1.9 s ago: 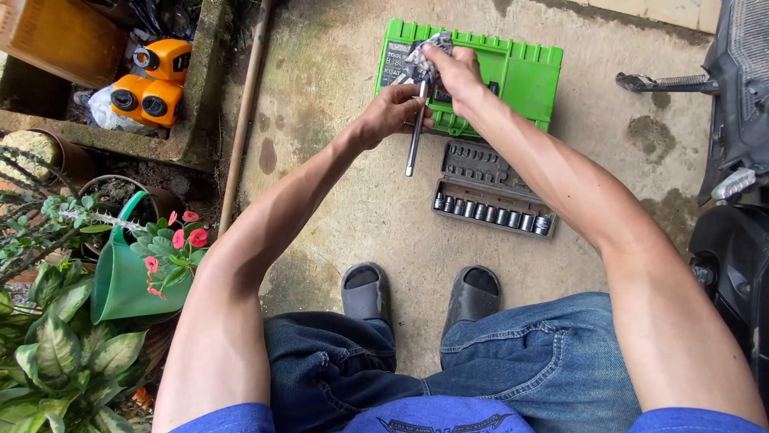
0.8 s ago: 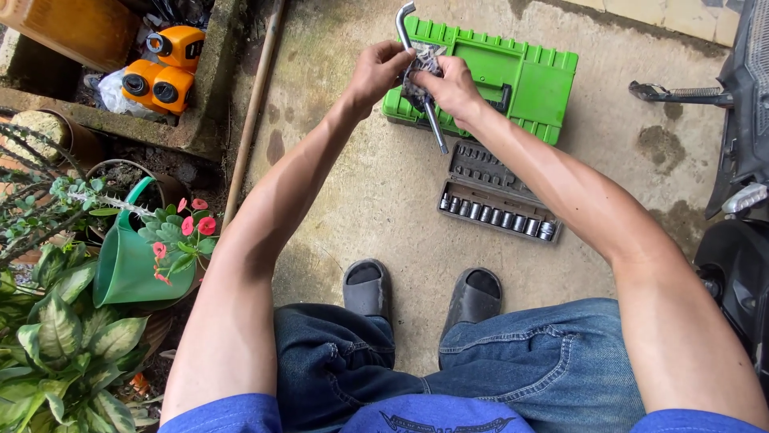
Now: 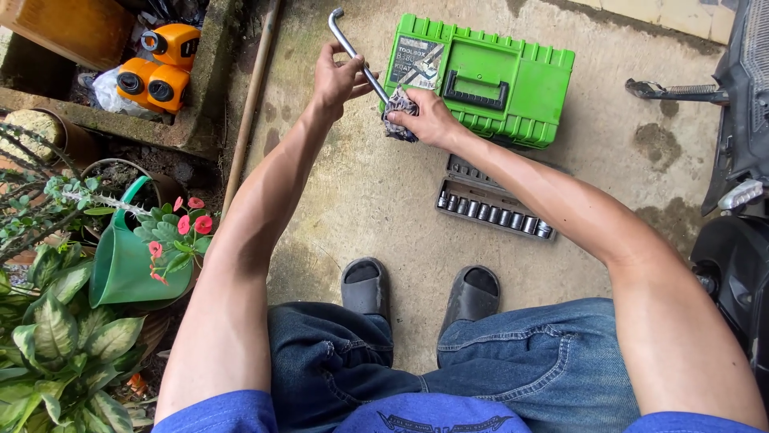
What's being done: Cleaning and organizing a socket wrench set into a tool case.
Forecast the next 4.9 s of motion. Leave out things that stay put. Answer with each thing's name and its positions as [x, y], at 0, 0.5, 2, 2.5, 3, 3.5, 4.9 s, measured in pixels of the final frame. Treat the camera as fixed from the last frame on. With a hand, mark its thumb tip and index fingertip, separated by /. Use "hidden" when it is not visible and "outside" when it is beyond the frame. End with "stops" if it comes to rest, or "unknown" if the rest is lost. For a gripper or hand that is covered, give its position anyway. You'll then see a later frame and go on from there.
L-shaped chrome socket wrench handle: [369, 76] [386, 101] [404, 100] [404, 110] [412, 109] [410, 109] [433, 82]
patterned cleaning rag: [400, 114] [414, 71] [425, 74] [421, 66] [429, 70] [422, 74] [429, 99]
left hand: [358, 57]/[351, 48] [392, 104]/[391, 95] [407, 86]/[412, 81] [408, 99]/[415, 86] [416, 97]/[424, 93] [413, 95]/[410, 90] [427, 120]/[416, 123]
right hand: [388, 116]/[398, 115] [420, 75]/[414, 54] [419, 79]/[416, 73] [426, 57]/[424, 70] [431, 60]/[431, 67] [421, 72]/[422, 77] [423, 86]/[438, 97]

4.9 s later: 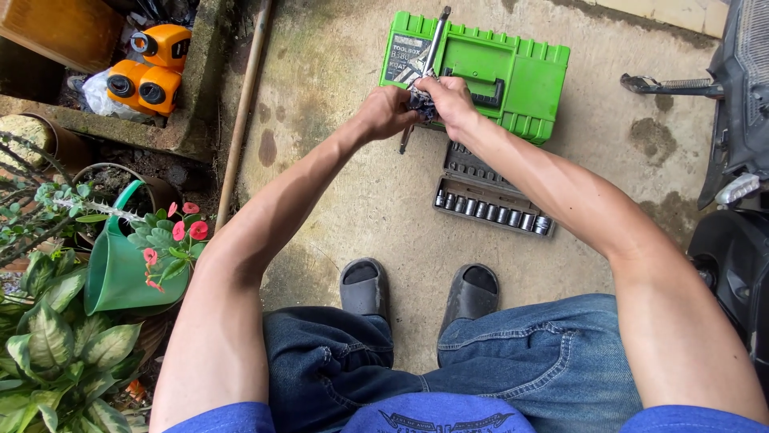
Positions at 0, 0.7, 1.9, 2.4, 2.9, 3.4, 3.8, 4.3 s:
L-shaped chrome socket wrench handle: [425, 79] [406, 100] [358, 82] [364, 67] [385, 91] [377, 74] [409, 93] [398, 104]
patterned cleaning rag: [422, 97] [411, 118] [395, 119] [397, 98] [411, 53] [416, 92] [439, 98] [421, 99]
left hand: [421, 118]/[409, 122] [404, 64]/[401, 71] [342, 56]/[344, 62] [354, 51]/[343, 46] [391, 86]/[397, 75] [393, 77]/[387, 77] [397, 88]/[386, 94] [394, 107]/[395, 119]
right hand: [416, 84]/[431, 95] [401, 109]/[421, 108] [388, 131]/[399, 102] [396, 109]/[414, 106] [419, 70]/[406, 29] [415, 98]/[426, 99] [436, 106]/[435, 102] [440, 90]/[436, 97]

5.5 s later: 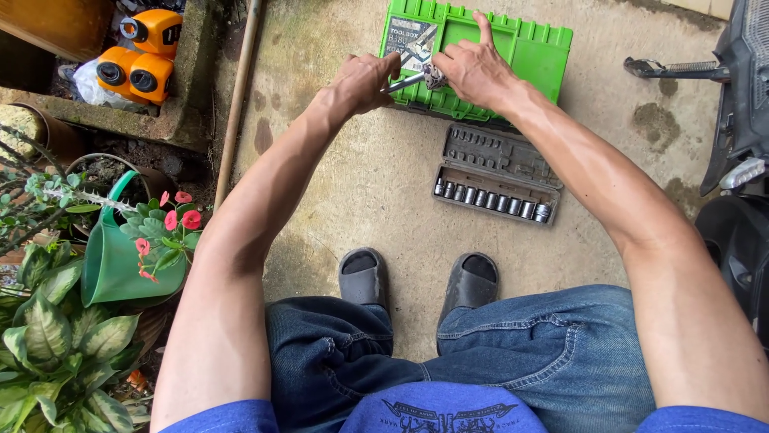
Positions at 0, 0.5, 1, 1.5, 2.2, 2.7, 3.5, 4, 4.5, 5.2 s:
L-shaped chrome socket wrench handle: [405, 83] [405, 88] [417, 97] [395, 97] [401, 79] [404, 74] [390, 48] [404, 78] [493, 105] [517, 167]
patterned cleaning rag: [434, 75] [423, 89] [455, 65] [423, 70] [435, 29] [418, 42] [424, 85] [490, 50] [533, 54] [533, 54]
left hand: [386, 103]/[394, 75] [414, 101]/[412, 102] [404, 120]/[406, 119] [403, 101]/[409, 93] [405, 66]/[399, 71] [398, 45]/[404, 55] [361, 14]/[375, 33] [394, 31]/[398, 45] [522, 92]/[509, 97] [481, 170]/[492, 167]
right hand: [457, 59]/[451, 70] [441, 72]/[436, 83] [478, 42]/[471, 57] [438, 50]/[425, 46] [448, 24]/[458, 8] [428, 27]/[423, 21] [422, 90]/[433, 83] [490, 40]/[491, 21] [558, 61]/[548, 62] [562, 173]/[562, 166]

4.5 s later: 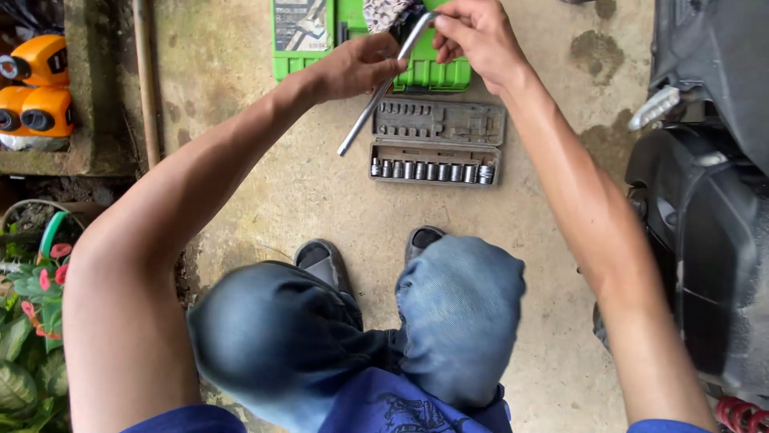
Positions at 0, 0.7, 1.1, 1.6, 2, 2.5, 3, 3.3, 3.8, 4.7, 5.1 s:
L-shaped chrome socket wrench handle: [384, 82] [447, 133] [449, 149] [450, 152] [440, 151] stops
left hand: [404, 65]/[394, 72] [407, 146]/[417, 141] [412, 156]/[421, 148] [416, 156]/[421, 155] [386, 134]/[393, 126] [374, 153]/[372, 145] [380, 166]/[379, 152] [379, 171]/[379, 157] [379, 176]/[380, 157] [381, 164]/[379, 162] [386, 172]/[383, 164]
right hand: [436, 22]/[427, 24] [489, 134]/[489, 126] [487, 157]/[489, 149] [488, 162]/[491, 161] [498, 161]/[498, 157] [500, 159]/[501, 154] [426, 166]/[427, 158] [395, 177]/[397, 168] stops

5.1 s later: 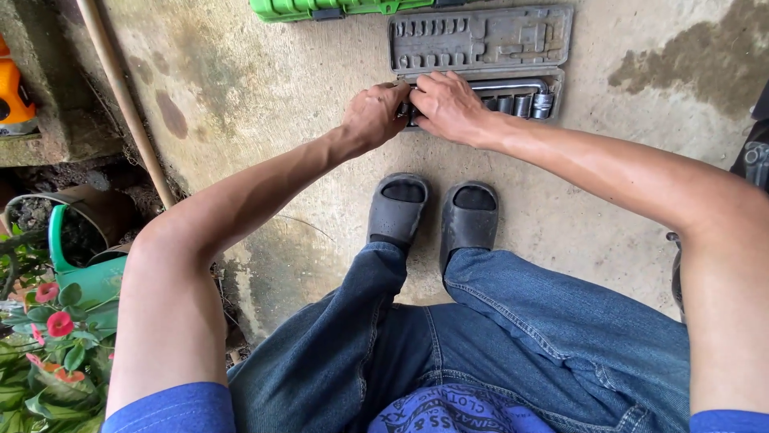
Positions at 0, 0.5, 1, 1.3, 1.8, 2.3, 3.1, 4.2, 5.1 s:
small chrome socket adapter: [402, 112] [402, 112] [402, 112] [402, 112] [402, 112] [401, 117] [397, 94] [395, 83] [407, 100]
left hand: [407, 116]/[402, 107] [389, 136]/[400, 100] [403, 110]/[396, 106] [407, 106]/[404, 102] [396, 124]/[399, 94] [400, 114]/[401, 104] [389, 90]/[392, 70] [397, 99]/[393, 70] [392, 111]/[402, 99]
right hand: [419, 121]/[424, 105] [423, 130]/[421, 105] [423, 134]/[418, 106] [422, 135]/[420, 106] [431, 131]/[433, 101] [418, 123]/[423, 104] [406, 112]/[404, 91] [396, 102]/[391, 77] [425, 107]/[432, 104]

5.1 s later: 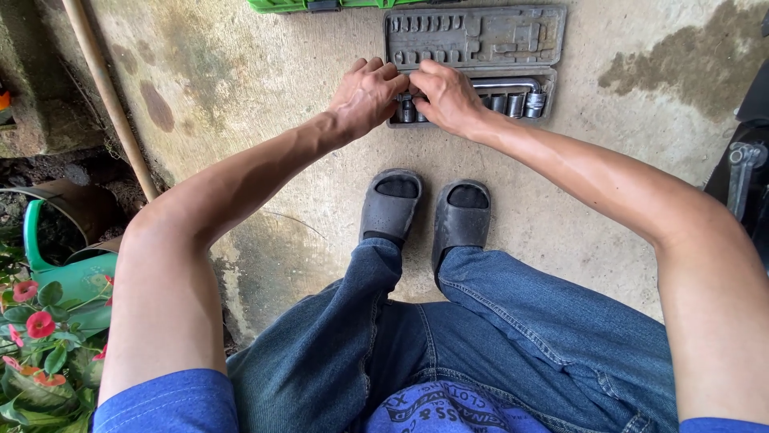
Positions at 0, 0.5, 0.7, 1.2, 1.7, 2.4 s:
right hand: [420, 99]/[427, 97] [415, 95]/[423, 89] [411, 97]/[420, 89] [409, 95]/[414, 92] [414, 90]/[419, 90] [411, 93]/[414, 87]

